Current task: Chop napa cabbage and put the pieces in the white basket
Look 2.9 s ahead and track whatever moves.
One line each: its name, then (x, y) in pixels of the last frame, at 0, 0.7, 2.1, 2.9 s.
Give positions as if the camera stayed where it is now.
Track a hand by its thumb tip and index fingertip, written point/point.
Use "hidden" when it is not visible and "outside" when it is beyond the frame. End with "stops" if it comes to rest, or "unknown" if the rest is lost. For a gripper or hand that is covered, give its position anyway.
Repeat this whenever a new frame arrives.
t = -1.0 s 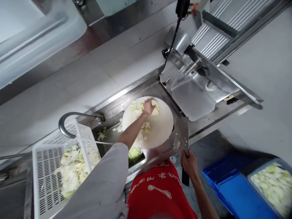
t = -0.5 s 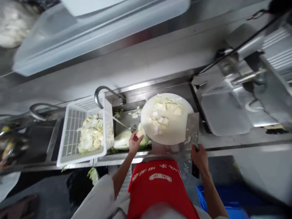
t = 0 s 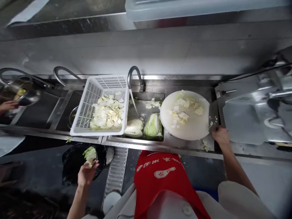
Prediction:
cleaver with black handle: (214, 120) (210, 129) stops
handful of chopped cabbage: hidden (189, 102) (193, 108) (194, 107)
right hand: (215, 129)/(217, 130) (210, 137)/(209, 139) stops

